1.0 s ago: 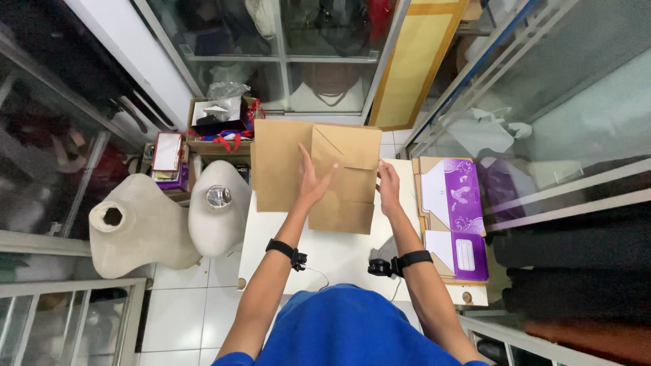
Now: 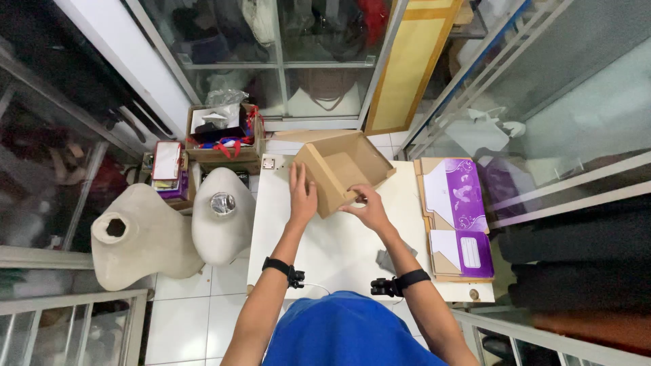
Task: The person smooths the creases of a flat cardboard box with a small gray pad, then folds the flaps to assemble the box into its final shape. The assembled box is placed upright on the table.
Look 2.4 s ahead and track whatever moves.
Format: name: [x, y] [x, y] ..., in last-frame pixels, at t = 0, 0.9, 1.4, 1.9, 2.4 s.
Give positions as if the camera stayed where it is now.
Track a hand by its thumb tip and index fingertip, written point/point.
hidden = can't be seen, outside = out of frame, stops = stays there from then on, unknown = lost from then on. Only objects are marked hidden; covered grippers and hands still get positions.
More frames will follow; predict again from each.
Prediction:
brown cardboard box: [341, 171] [351, 185] [345, 185] stops
left hand: [309, 183]/[299, 163] [312, 217]/[312, 196] [313, 216]/[309, 196] [348, 227]/[350, 201] [509, 326]/[529, 302]
right hand: [341, 211]/[351, 191] [349, 224]/[351, 218] [352, 228]/[357, 215] [377, 236]/[392, 220] outside/[568, 365]

